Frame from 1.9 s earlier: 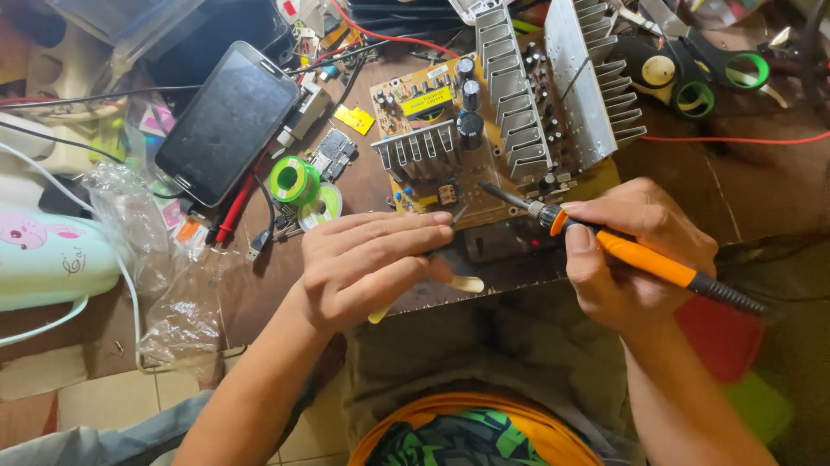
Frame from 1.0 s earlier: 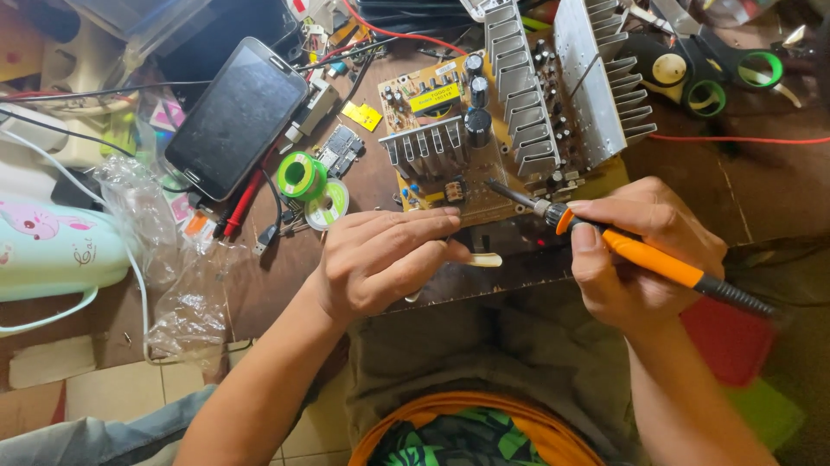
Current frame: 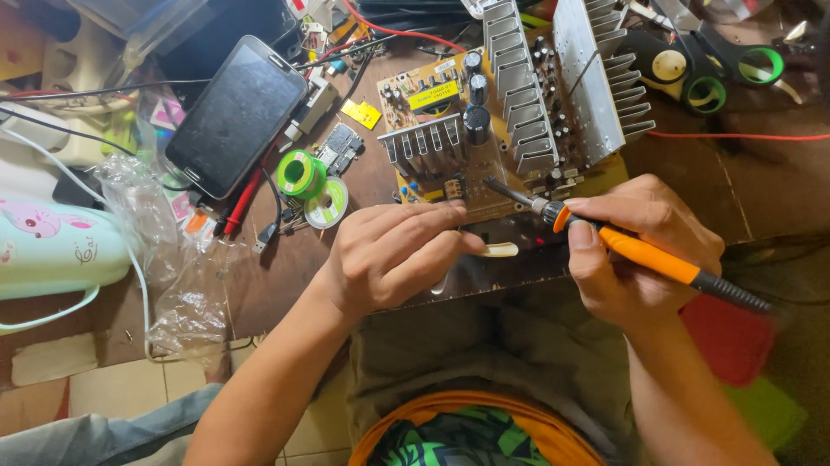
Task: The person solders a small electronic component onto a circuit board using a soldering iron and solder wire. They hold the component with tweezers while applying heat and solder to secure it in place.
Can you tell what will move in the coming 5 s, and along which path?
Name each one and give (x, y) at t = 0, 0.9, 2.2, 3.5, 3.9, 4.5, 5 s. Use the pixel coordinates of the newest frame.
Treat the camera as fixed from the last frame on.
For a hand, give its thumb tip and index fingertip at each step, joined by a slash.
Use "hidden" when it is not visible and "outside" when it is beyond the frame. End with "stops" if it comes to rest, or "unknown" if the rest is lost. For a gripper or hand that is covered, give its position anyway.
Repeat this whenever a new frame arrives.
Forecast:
orange and black soldering iron: (626, 246) (631, 248) (533, 172) stops
metal tweezers: (454, 243) (398, 222) (390, 185) (404, 180) stops
left hand: (477, 240)/(455, 240) (439, 220)/(403, 210) (390, 168)/(376, 141) (400, 158)/(384, 138) stops
right hand: (584, 217)/(579, 207) (590, 219)/(583, 207) (448, 223)/(492, 182) (448, 206)/(504, 171) (451, 200)/(503, 173) (448, 204)/(503, 171) (447, 208)/(501, 174)

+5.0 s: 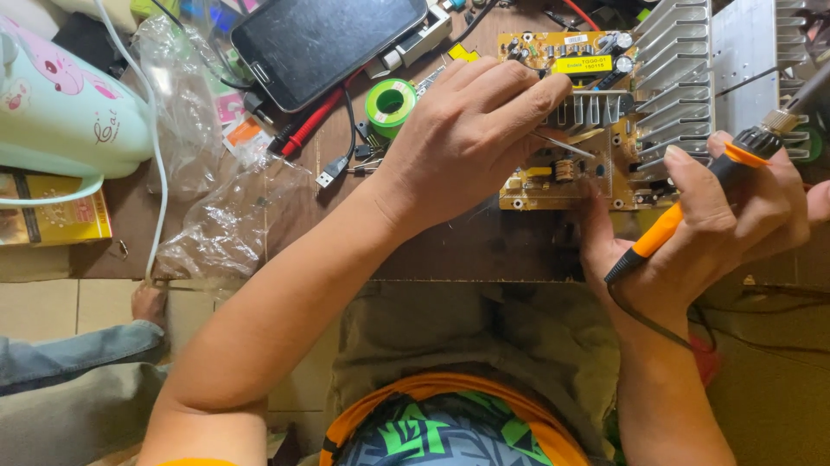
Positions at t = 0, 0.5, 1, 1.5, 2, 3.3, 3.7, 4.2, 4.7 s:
orange and black soldering iron: (729, 166) (789, 246) (734, 272) (732, 277) (727, 276) (709, 267) (715, 262) stops
metal tweezers: (555, 142) (556, 120) (523, 175) (553, 169) (546, 154) (545, 170) (548, 173) (552, 177) (542, 167)
left hand: (547, 111)/(561, 87) (569, 150)/(589, 61) (569, 213)/(570, 154) (591, 190)/(578, 153) (585, 178)/(568, 144) (586, 180)/(571, 162) (590, 181)/(570, 171) (590, 185)/(569, 173) (586, 181)/(571, 161)
right hand: (595, 182)/(681, 159) (784, 316)/(775, 262) (689, 259)/(703, 230) (682, 253)/(696, 229) (675, 248)/(691, 225) (657, 242)/(672, 218) (660, 235)/(670, 213) stops

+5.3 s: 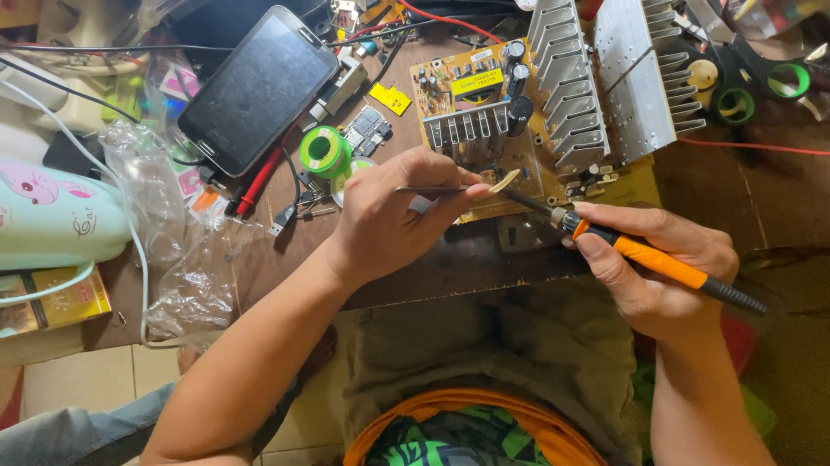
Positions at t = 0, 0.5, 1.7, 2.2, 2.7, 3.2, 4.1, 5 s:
metal tweezers: (444, 190) (442, 197) (446, 194) (446, 195) (447, 195) (450, 195) (475, 255) (487, 252)
left hand: (483, 196)/(464, 183) (482, 197)/(462, 185) (485, 199)/(460, 190) (484, 199)/(457, 190) (484, 198)/(457, 190) (486, 198)/(459, 188) (487, 259)/(482, 267) (502, 247)/(497, 264)

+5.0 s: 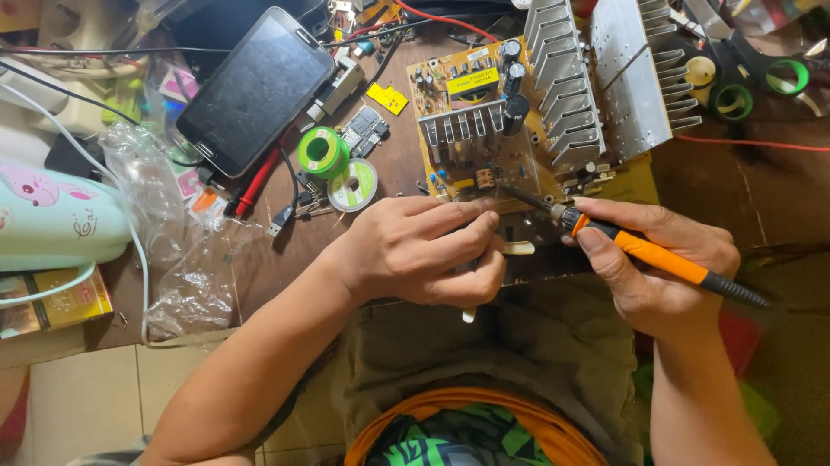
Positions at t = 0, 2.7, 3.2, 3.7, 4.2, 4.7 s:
metal tweezers: (481, 252) (408, 215) (409, 213) (407, 216) (383, 207) (387, 221)
left hand: (496, 248)/(491, 264) (432, 198)/(422, 208) (436, 198)/(422, 205) (441, 206)/(421, 208) (411, 202)/(395, 189) (409, 210)/(397, 194)

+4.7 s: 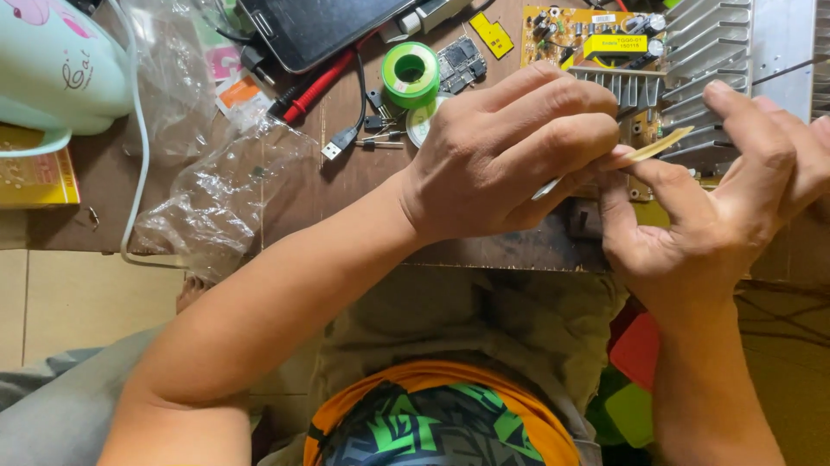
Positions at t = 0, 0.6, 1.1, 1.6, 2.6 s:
metal tweezers: (577, 168) (596, 137) (578, 106) stops
left hand: (621, 161)/(612, 137) (614, 145)/(619, 121) (611, 112)/(604, 104) stops
right hand: (620, 154)/(630, 166) (624, 153)/(633, 155) (645, 154)/(622, 157) (644, 152)/(616, 150) (643, 151)/(615, 151)

